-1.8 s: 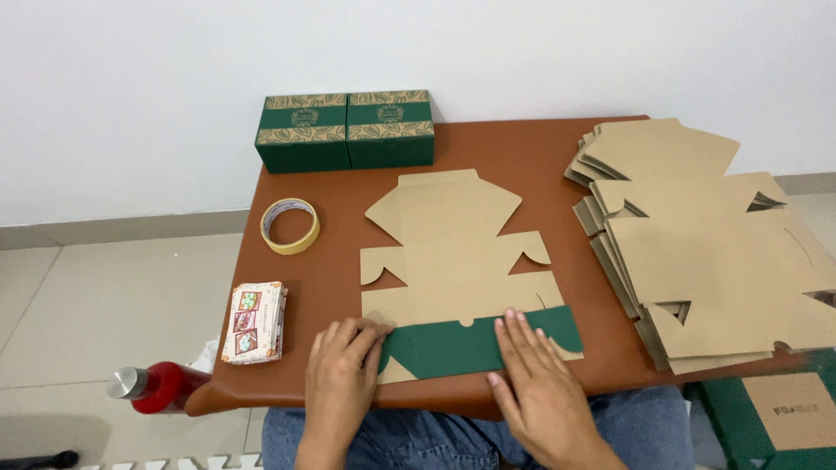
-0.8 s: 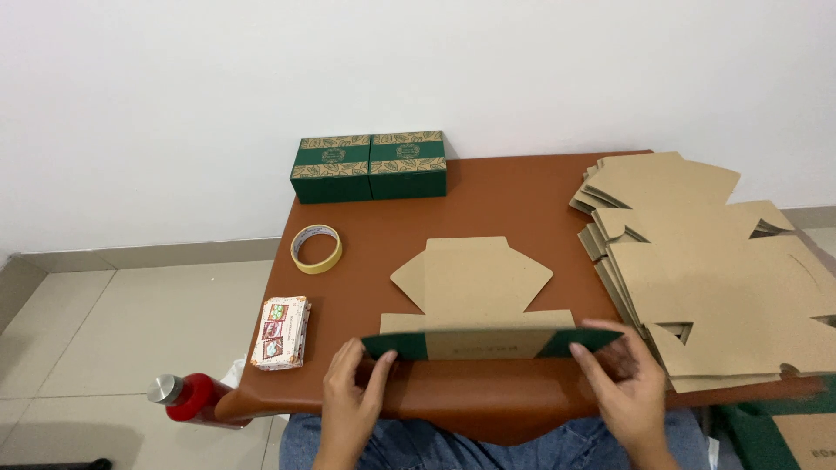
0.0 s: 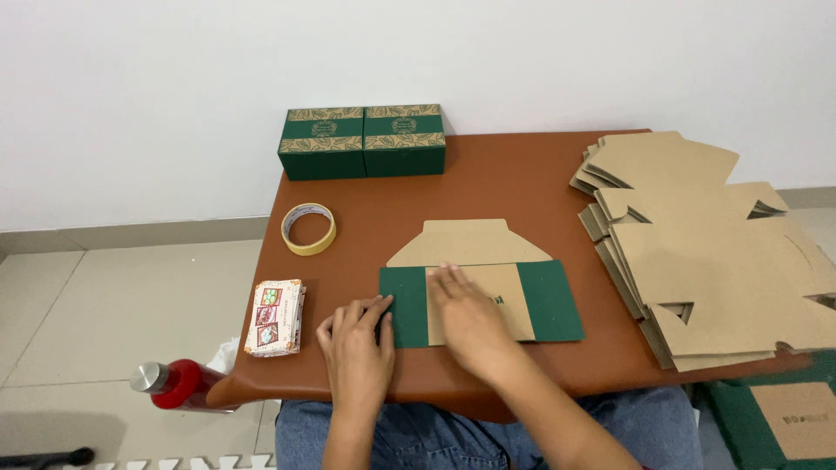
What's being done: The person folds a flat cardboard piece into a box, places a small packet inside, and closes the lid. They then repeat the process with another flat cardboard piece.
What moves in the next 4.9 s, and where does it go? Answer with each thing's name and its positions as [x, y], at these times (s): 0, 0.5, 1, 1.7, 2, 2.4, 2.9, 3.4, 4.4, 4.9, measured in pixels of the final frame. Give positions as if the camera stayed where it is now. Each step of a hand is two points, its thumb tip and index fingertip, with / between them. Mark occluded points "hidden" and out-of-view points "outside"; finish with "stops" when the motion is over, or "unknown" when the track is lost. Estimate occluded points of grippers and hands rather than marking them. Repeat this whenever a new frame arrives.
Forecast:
green and brown foldable cardboard box: [475, 294] [476, 289] [476, 289] [471, 329] [469, 332] [467, 329] [466, 335] [482, 332] [461, 329] [462, 323]
left hand: [387, 317]/[392, 298] [390, 317]/[391, 301] [424, 336]/[395, 300] [470, 324]/[447, 275] [469, 327]/[451, 280] [473, 327]/[451, 283] [470, 330]/[450, 282] [525, 351]/[524, 308] [431, 367]/[410, 313] [431, 365]/[406, 313]
right hand: [456, 307]/[431, 272] [471, 360]/[446, 313] [525, 300]/[520, 264] [520, 355]/[559, 306] [519, 359]/[524, 316] [501, 279]/[489, 263] [538, 370]/[534, 332] [557, 317]/[563, 322] [491, 345]/[497, 274] [466, 310]/[476, 261]

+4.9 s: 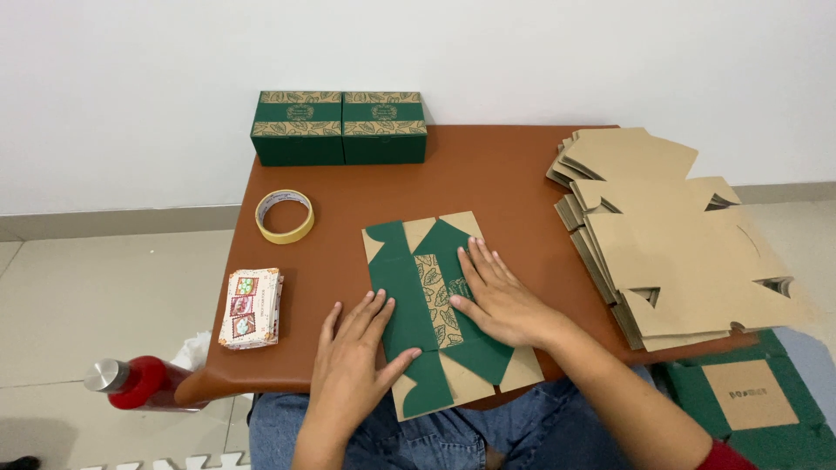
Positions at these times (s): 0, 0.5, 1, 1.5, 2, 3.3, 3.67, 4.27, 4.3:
green and brown foldable cardboard box: [448, 309] [450, 313] [445, 311] [452, 270] [451, 260] [459, 270] [454, 268] stops
left hand: [418, 351]/[392, 300] [419, 351]/[394, 300] [419, 351]/[394, 299] [442, 366]/[433, 332] [452, 344]/[435, 285] [487, 389]/[469, 354] [494, 400]/[488, 355] [491, 358]/[477, 360] [492, 358]/[477, 358]
right hand: [452, 297]/[460, 249] [430, 236]/[450, 194] [462, 382]/[478, 297] [510, 217]/[512, 203] [478, 205]/[508, 166] [541, 393]/[550, 361] [519, 393]/[496, 368] [512, 352]/[520, 328] [513, 354]/[521, 327]

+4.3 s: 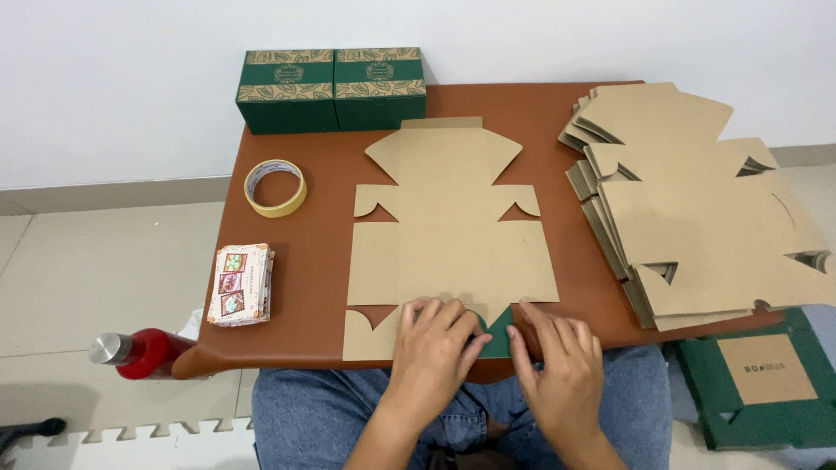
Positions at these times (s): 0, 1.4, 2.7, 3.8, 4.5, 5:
green and brown foldable cardboard box: [448, 242] [443, 241] [441, 242] [435, 240] [427, 244] [424, 248]
left hand: [489, 335]/[473, 336] [490, 332]/[477, 289] [489, 333]/[480, 291] [488, 334]/[477, 292] [486, 336]/[469, 313] [353, 347]/[325, 319]
right hand: [512, 331]/[522, 304] [508, 262]/[487, 242] [488, 187]/[480, 191] [468, 140]/[462, 135] [482, 324]/[471, 270] [491, 363]/[480, 308]

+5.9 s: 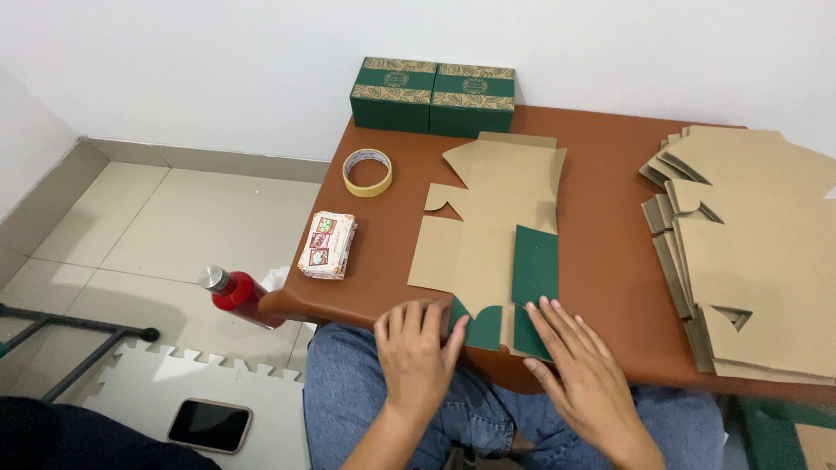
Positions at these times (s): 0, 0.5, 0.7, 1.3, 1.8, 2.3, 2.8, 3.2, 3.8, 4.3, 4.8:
green and brown foldable cardboard box: [499, 239] [506, 238] [510, 237] [510, 237] [512, 238] [512, 238] [515, 238] [516, 239] [518, 243] [511, 254] [498, 260]
left hand: [466, 316]/[443, 312] [464, 320]/[459, 288] [459, 315]/[473, 290] [468, 256]/[487, 220] [465, 258]/[496, 226] [487, 219]/[480, 194] [480, 215]/[485, 173] [518, 195]/[491, 178] [499, 175]/[494, 152] [446, 230]/[427, 205] [417, 292]/[389, 267]
right hand: [528, 362]/[529, 306] [529, 361]/[514, 318] [530, 361]/[515, 319] [528, 360]/[515, 317] [530, 361]/[516, 319] [530, 361]/[518, 320] [536, 358]/[521, 322] [536, 360]/[521, 324] [592, 366]/[558, 344] [655, 360]/[634, 317] [675, 280]/[625, 262]

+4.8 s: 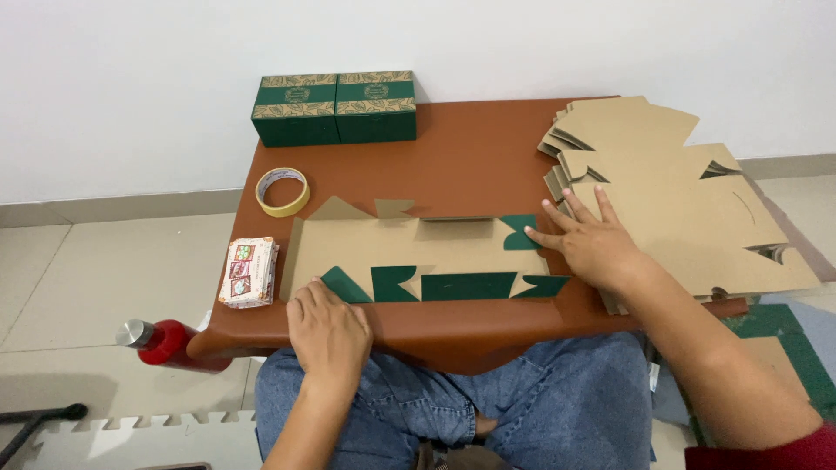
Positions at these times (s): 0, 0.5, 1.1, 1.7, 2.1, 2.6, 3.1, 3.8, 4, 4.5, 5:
green and brown foldable cardboard box: [421, 256] [412, 250] [410, 252] [406, 247] [408, 245] [405, 248] [399, 251] [435, 244] [435, 245] [433, 247] [424, 255]
left hand: [348, 303]/[316, 284] [364, 305]/[347, 258] [456, 282]/[452, 290] [449, 275]/[448, 286] [448, 273]/[446, 280] [454, 277]/[446, 293] [454, 284]/[466, 291] [437, 297]/[460, 308] [422, 297]/[440, 304] [455, 356]/[448, 312] [425, 365]/[419, 361]
right hand: [576, 242]/[535, 235] [599, 243]/[569, 214] [558, 290]/[543, 285] [522, 284]/[522, 281] [537, 285]/[537, 282] [517, 282]/[516, 278] [527, 277]/[500, 264] [567, 241]/[565, 219] [576, 250]/[563, 240] [468, 360]/[469, 345] [473, 315]/[461, 310]

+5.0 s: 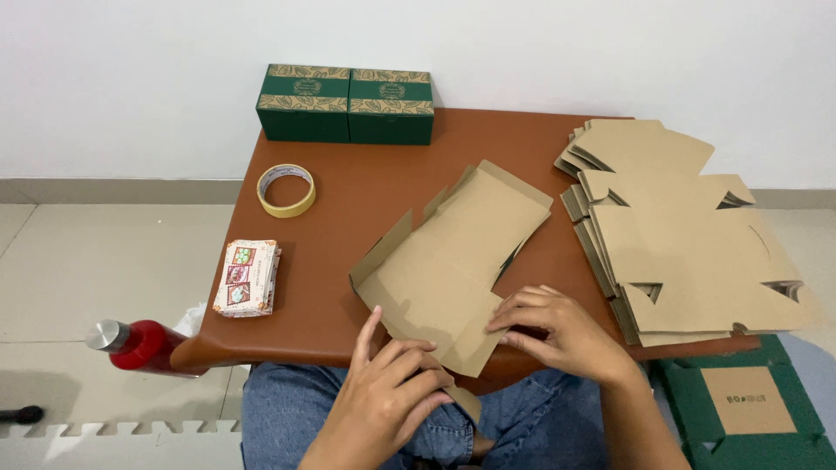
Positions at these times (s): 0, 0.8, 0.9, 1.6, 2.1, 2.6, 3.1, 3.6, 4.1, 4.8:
green and brown foldable cardboard box: [451, 272] [456, 257] [456, 257] [457, 255] [465, 243] [462, 239] [460, 233] [471, 243] stops
left hand: [451, 394]/[445, 389] [443, 339]/[453, 321] [445, 337]/[455, 317] [442, 327]/[444, 313] [443, 328]/[448, 318] [455, 330]/[460, 317] [415, 339]/[417, 306] [412, 307]/[461, 269] [404, 260]/[416, 258] [419, 282]/[426, 286]
right hand: [498, 339]/[485, 332] [501, 308]/[469, 306] [499, 306]/[466, 302] [529, 274]/[527, 259] [513, 279]/[510, 278] [486, 302]/[473, 305] [529, 272]/[507, 263] [506, 332]/[492, 313] [503, 331]/[500, 323] [503, 319]/[493, 315]

